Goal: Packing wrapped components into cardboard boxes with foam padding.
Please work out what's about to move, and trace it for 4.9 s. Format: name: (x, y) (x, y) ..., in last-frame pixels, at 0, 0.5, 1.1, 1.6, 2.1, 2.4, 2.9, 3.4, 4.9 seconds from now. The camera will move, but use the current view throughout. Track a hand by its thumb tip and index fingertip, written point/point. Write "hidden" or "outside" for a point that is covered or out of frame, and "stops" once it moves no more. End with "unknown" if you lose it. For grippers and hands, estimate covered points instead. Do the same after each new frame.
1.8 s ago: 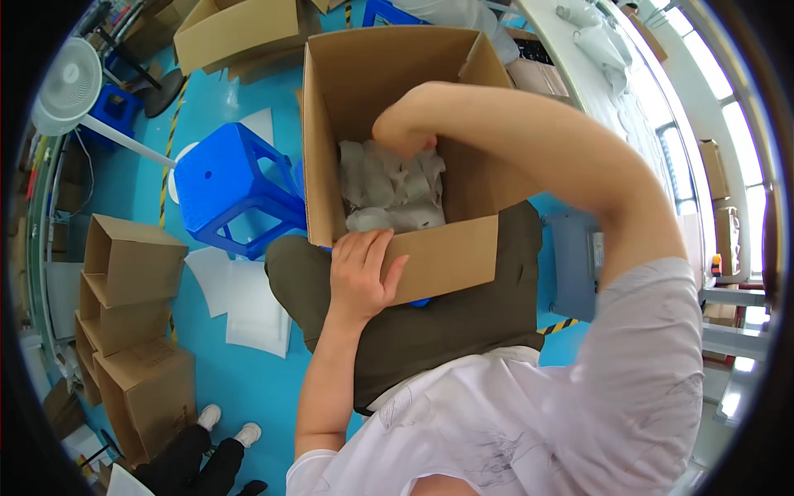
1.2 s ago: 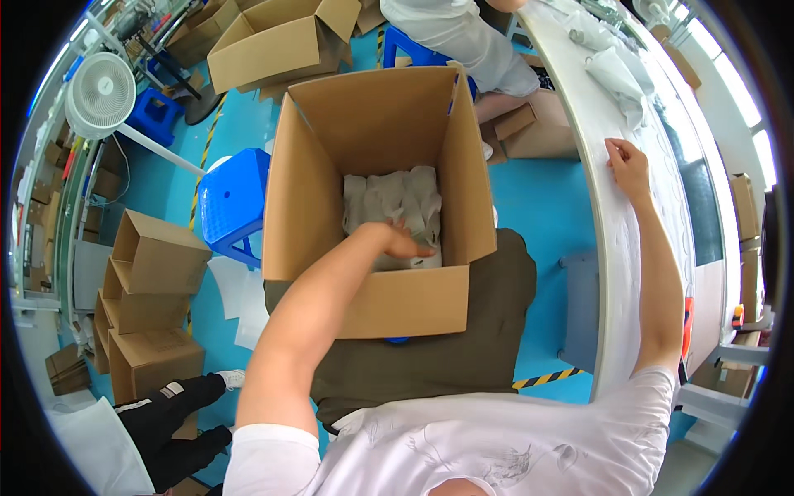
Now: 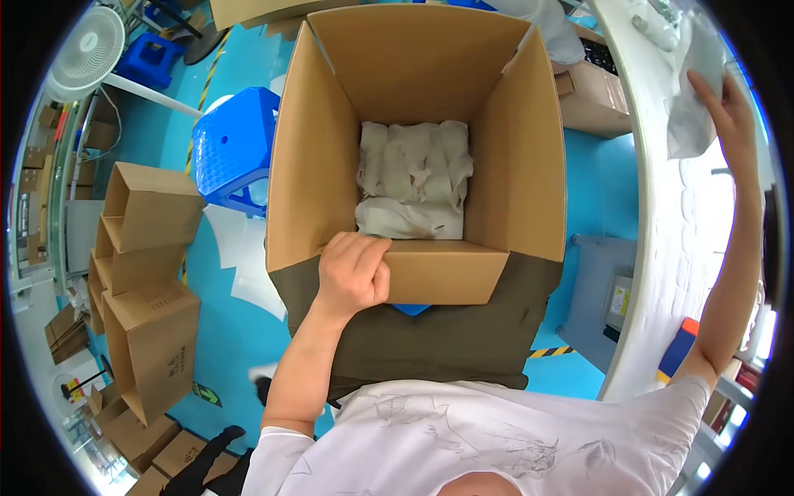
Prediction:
open cardboard box: (416, 155) (429, 149) (427, 156) (443, 157) (429, 146) (482, 156) (441, 149) (402, 130) (504, 168)
white foam sheet: (258, 267) (258, 267) (258, 267) (258, 267) (265, 255) (274, 254) (262, 267) (179, 318) (380, 131)
white wrapped component: (695, 93) (421, 193) (407, 223) (360, 224) (360, 224) (360, 224) (360, 224) (360, 224) hidden
left hand: (373, 255)/(387, 243) (385, 264)/(392, 246) (386, 273)/(393, 252) (359, 288)/(372, 277) (284, 278)/(277, 276) (298, 268)/(280, 263) (284, 272)/(280, 274) (195, 369)/(192, 359) (274, 152)/(287, 135)
right hand: (691, 81)/(696, 68) (405, 186)/(411, 173) (434, 228)/(432, 223) (387, 174)/(392, 172) (428, 254)/(429, 238) (488, 260)/(484, 248) (438, 256)/(439, 242) (377, 261)/(388, 245) (382, 259)/(373, 240)

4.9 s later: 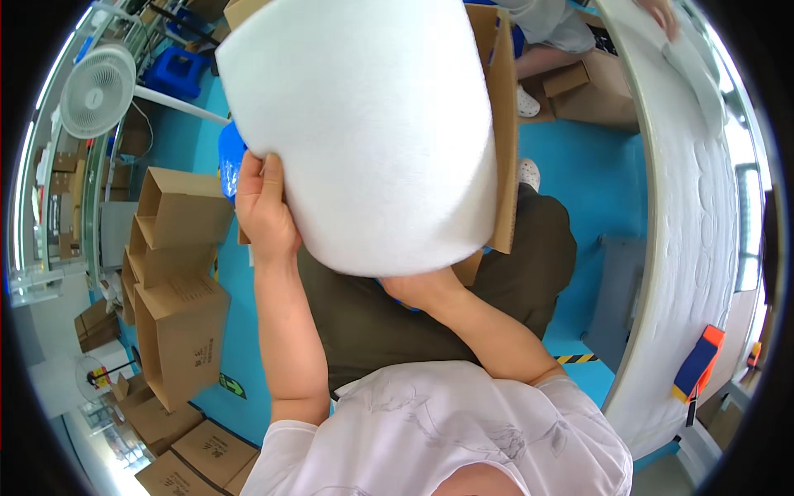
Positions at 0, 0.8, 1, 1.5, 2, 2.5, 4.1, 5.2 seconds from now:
open cardboard box: (499, 161) (396, 148) (390, 138) (395, 131) (413, 142) (389, 119) (376, 159) (416, 137)
white foam sheet: (366, 130) (429, 171) (427, 179) (418, 168) (426, 158) (414, 168) stops
white wrapped component: (697, 77) (697, 77) (697, 77) (697, 77) (697, 77) (681, 63) (389, 253) (403, 130)
left hand: (270, 154)/(281, 139) (382, 171)/(378, 164) (425, 173)/(430, 147) (432, 212)/(459, 163) (436, 180)/(417, 170) (412, 216)/(395, 214) (355, 265)/(355, 203) (399, 257)/(385, 229)
right hand: (381, 253)/(370, 235) (383, 256)/(384, 250) (379, 259)/(379, 252) (384, 259)/(382, 250) (443, 263)/(433, 257) (696, 83)/(696, 69) (420, 307)/(430, 280) (404, 177)/(402, 168)

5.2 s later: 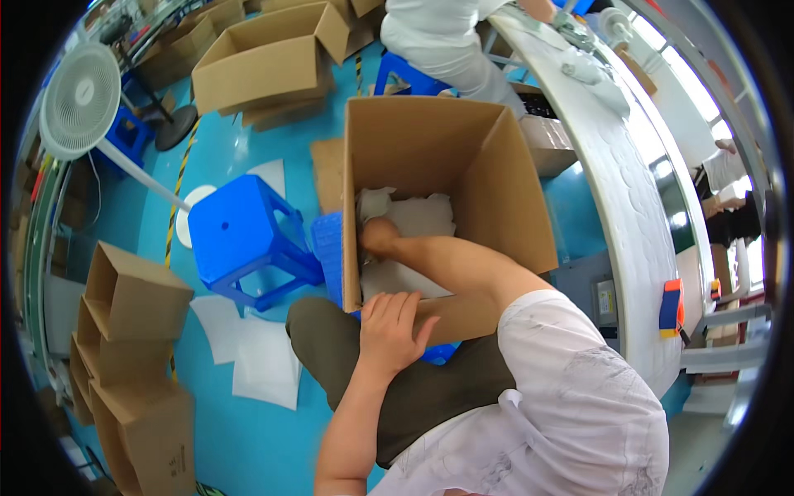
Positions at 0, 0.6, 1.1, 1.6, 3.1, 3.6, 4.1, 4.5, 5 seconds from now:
open cardboard box: (440, 211) (435, 206) (418, 226) (391, 215) (438, 241) (438, 241) (438, 241) (437, 234) (426, 219)
white wrapped component: (598, 84) (598, 84) (598, 84) (588, 78) (565, 246) (480, 357) (431, 253) (396, 237) (395, 240)
left hand: (430, 318)/(417, 295) (416, 317)/(406, 296) (404, 297)/(391, 295) (378, 286)/(366, 306) (452, 322)/(468, 255) (434, 349)/(433, 320) (412, 317)/(392, 291) (431, 320)/(416, 293) (434, 323)/(419, 295)
right hand: (379, 255)/(375, 247) (350, 247)/(352, 244) (485, 176)/(482, 175) (605, 104)/(610, 95) (603, 251)/(601, 202) (516, 377)/(513, 319) (474, 271)/(479, 253) (426, 229)/(418, 213) (407, 212)/(407, 209)

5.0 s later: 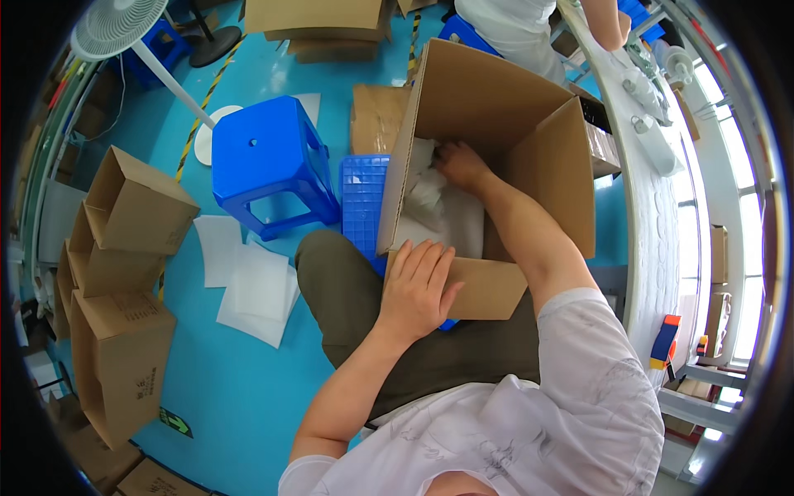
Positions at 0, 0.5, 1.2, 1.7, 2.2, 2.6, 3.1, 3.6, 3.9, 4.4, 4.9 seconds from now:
open cardboard box: (484, 174) (491, 173) (483, 173) (480, 170) (465, 171) (466, 170) (495, 188) (495, 188) (491, 187) (486, 178) (487, 175)
white wrapped component: (654, 145) (654, 145) (654, 145) (654, 145) (649, 153) (656, 129) (580, 303) (493, 260) (473, 158) (446, 187) (431, 189)
left hand: (458, 283)/(451, 249) (458, 282)/(451, 251) (441, 279)/(438, 250) (446, 270)/(441, 241) (433, 279)/(425, 247) (442, 268)/(434, 238) (500, 335)/(516, 272) (477, 236)/(468, 208) (460, 254)/(444, 224) (460, 264)/(446, 246) (452, 264)/(443, 246)
right hand: (445, 170)/(444, 167) (434, 172)/(434, 169) (407, 229)/(406, 216) (643, 165)/(642, 165) (630, 130)/(632, 125) (653, 132)/(663, 122) (605, 306)/(639, 271) (511, 307)/(511, 275) (472, 191)/(483, 198) (442, 186)/(453, 191) (432, 193)/(440, 197)

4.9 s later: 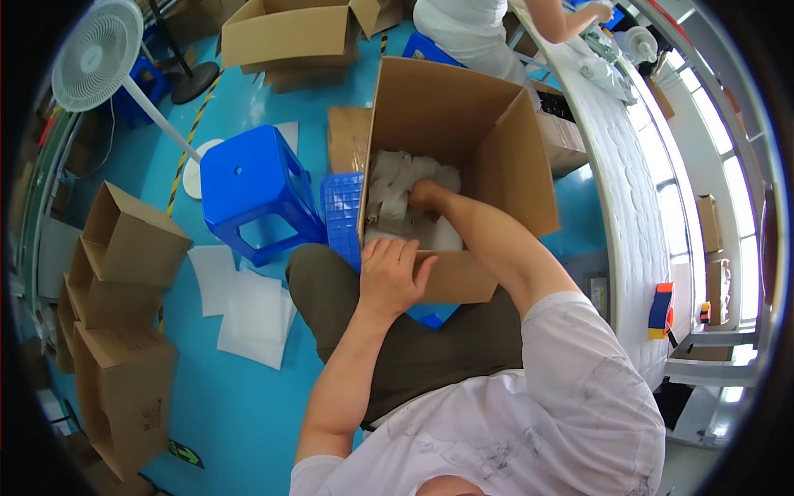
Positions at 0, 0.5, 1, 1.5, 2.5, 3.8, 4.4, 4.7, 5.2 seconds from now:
open cardboard box: (453, 174) (442, 174) (437, 174) (436, 178) (436, 183) (453, 163) (434, 168) (422, 170) (414, 172)
white wrapped component: hidden (617, 113) (617, 113) (597, 101) (433, 183) (452, 188) stops
left hand: (432, 261)/(420, 245) (418, 261)/(408, 248) (411, 254)/(400, 250) (417, 255)/(403, 252) (433, 257)/(412, 253) (421, 255)/(406, 244) (423, 222)/(397, 241) (414, 232)/(394, 248) (400, 242)/(387, 259)
right hand: (410, 202)/(419, 205) (471, 265)/(472, 258) (596, 124)/(595, 118) (597, 107)/(597, 101) (428, 165)/(432, 163) (429, 300)/(437, 279) (576, 136)/(573, 135) (582, 90)/(598, 84) (578, 71)/(585, 70)

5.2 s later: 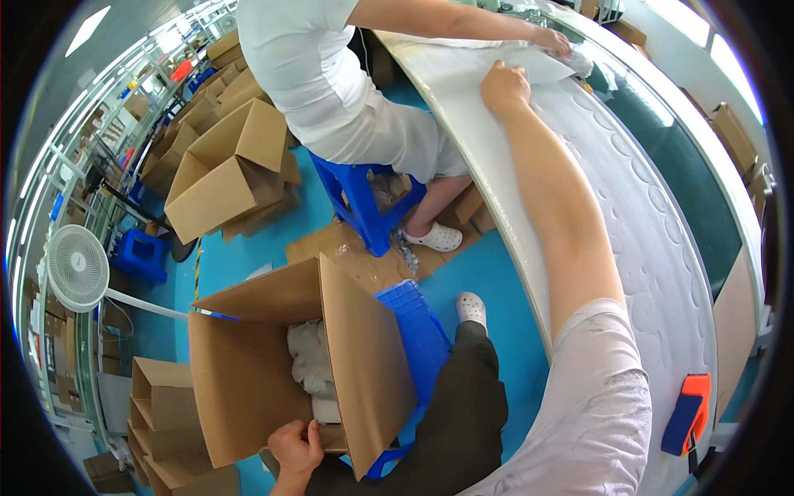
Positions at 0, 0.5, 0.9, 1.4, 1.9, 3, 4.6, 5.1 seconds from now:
open cardboard box: (298, 366) (297, 361) (285, 401) (285, 401) (285, 401) (285, 401) hidden (309, 378)
white wrapped component: (536, 68) (537, 94) (406, 177) (294, 466) (293, 475) (315, 490) (396, 324) (395, 333)
left hand: (315, 423)/(306, 439) (326, 406)/(318, 419) (308, 413)/(298, 391) (253, 468)/(259, 428) (327, 487)/(354, 465) outside unknown
right hand: (490, 80)/(502, 71) (552, 109)/(555, 101) (529, 229)/(484, 244) (381, 489)/(349, 481) outside outside (375, 339)/(372, 314) (376, 341)/(365, 331)

